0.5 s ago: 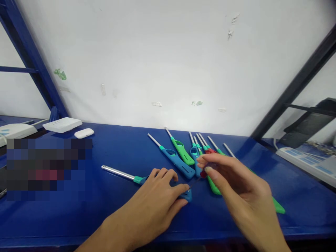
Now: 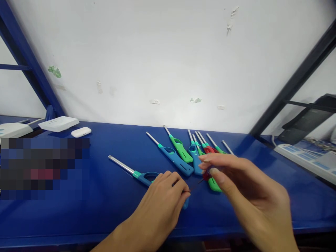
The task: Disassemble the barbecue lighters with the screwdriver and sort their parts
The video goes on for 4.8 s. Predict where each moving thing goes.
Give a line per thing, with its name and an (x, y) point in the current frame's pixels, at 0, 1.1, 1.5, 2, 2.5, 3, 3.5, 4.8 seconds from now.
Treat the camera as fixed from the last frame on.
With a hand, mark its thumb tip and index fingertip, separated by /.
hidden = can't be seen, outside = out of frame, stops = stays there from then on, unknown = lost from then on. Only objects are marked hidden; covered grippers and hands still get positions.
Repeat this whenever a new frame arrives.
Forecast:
blue barbecue lighter body: (161, 186) (155, 192) (152, 193) (146, 194) (150, 193) (154, 192) (166, 176) (186, 166)
screwdriver with purple and red handle: (206, 177) (207, 180) (208, 184) hidden hidden hidden hidden (186, 183)
green lighter trigger: hidden hidden hidden hidden (141, 190) (143, 189) (156, 171) hidden
metal lighter nozzle tube with green collar: (125, 167) (111, 181) (107, 186) (100, 194) (98, 195) (100, 181) (101, 168) (103, 174)
tiny metal screw: hidden hidden hidden hidden (108, 161) hidden hidden (90, 166)
left hand: (185, 191)/(189, 197) (186, 197)/(183, 194) (184, 192)/(177, 192) (175, 175)/(170, 183) (114, 147)/(109, 152) (138, 183)/(141, 174) (149, 181)/(156, 170) (164, 167)/(172, 165)
right hand: (212, 171)/(206, 163) (201, 165)/(194, 158) (199, 165)/(192, 159) (197, 166)/(191, 161) (179, 173)/(170, 166) (163, 199)/(160, 186) (175, 184)/(175, 172) (202, 165)/(195, 148)

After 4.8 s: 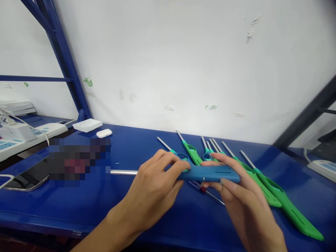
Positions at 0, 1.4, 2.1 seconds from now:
metal lighter nozzle tube with green collar: (127, 172) hidden (125, 184)
left hand: (182, 172)/(190, 171) (181, 171)/(188, 177) (194, 180)/(195, 181)
right hand: (222, 174)/(214, 156) (221, 170)/(215, 153) (220, 168)/(215, 158)

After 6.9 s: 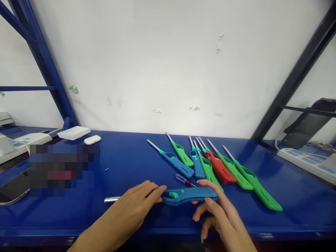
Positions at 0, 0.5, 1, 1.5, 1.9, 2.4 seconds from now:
blue barbecue lighter body: (189, 195) (189, 196) (184, 204) (179, 201) (176, 201) (174, 204)
blue lighter casing cover half: hidden hidden (186, 189) (175, 184) (173, 187) (173, 187)
clear lighter fuel tank: hidden hidden (198, 198) (194, 197) (191, 197) (186, 202)
green lighter trigger: (174, 195) (174, 195) (174, 205) (169, 201) (167, 201) (161, 200)
metal lighter nozzle tube with green collar: (117, 200) (114, 203) (114, 204) (113, 196) (111, 195) (115, 190)
left hand: (144, 198)/(167, 190) (157, 198)/(169, 188) (147, 202)/(164, 192) (152, 185)/(158, 180) (148, 180)/(155, 176) (155, 196)/(162, 192)
right hand: (204, 190)/(199, 181) (201, 192)/(199, 179) (199, 196)/(197, 179) (196, 193)/(201, 178) (191, 196)/(190, 192) (183, 202)/(184, 202)

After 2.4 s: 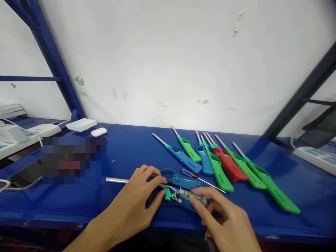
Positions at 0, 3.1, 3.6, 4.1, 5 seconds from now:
blue barbecue lighter body: (181, 198) (171, 203) (171, 203) (171, 203) (165, 201)
clear lighter fuel tank: (194, 197) (180, 228) (185, 229) (188, 194) (131, 161)
green lighter trigger: (168, 194) (156, 192) (156, 192) (156, 192) (159, 198)
metal lighter nozzle tube with green collar: (122, 181) (121, 185) (121, 185) (121, 185) (98, 181)
small white plastic valve lever: hidden (177, 223) (183, 224) (148, 190) (115, 160)
left hand: (162, 189)/(168, 185) (174, 206)/(157, 229) (181, 210)/(167, 231) (133, 163)/(121, 179) (144, 181)/(150, 183)

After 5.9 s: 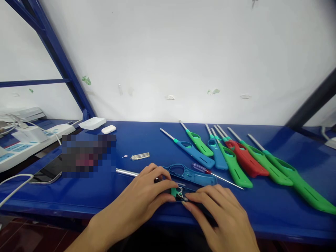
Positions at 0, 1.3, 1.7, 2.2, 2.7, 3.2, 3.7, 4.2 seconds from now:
green lighter trigger: (174, 192) (172, 192) (172, 193) (172, 192) (175, 189) (175, 189) (165, 163) (165, 157)
metal lighter nozzle tube with green collar: (131, 174) (132, 175) (131, 176) (130, 174) (136, 169) (137, 168) (146, 173) (143, 175)
left hand: (172, 196)/(180, 189) (170, 197)/(176, 190) (169, 200)/(175, 193) (167, 196)/(175, 193) (174, 194)/(180, 189) (170, 193)/(175, 190) (161, 165)/(165, 153) (143, 175)/(147, 177)

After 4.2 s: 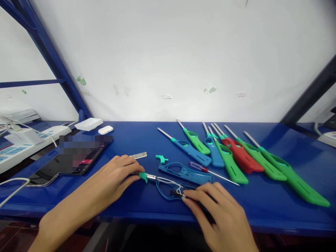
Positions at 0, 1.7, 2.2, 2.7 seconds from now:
blue barbecue lighter body: (180, 192) (183, 181) (187, 182) (179, 169)
blue lighter casing cover half: (187, 174) (187, 174) (187, 174) (188, 162)
metal lighter nozzle tube with green collar: (140, 175) (151, 137) (148, 137) (148, 137)
left hand: (140, 175)/(144, 176) (157, 138)/(158, 137) (177, 179)/(188, 185) (172, 168)/(183, 170)

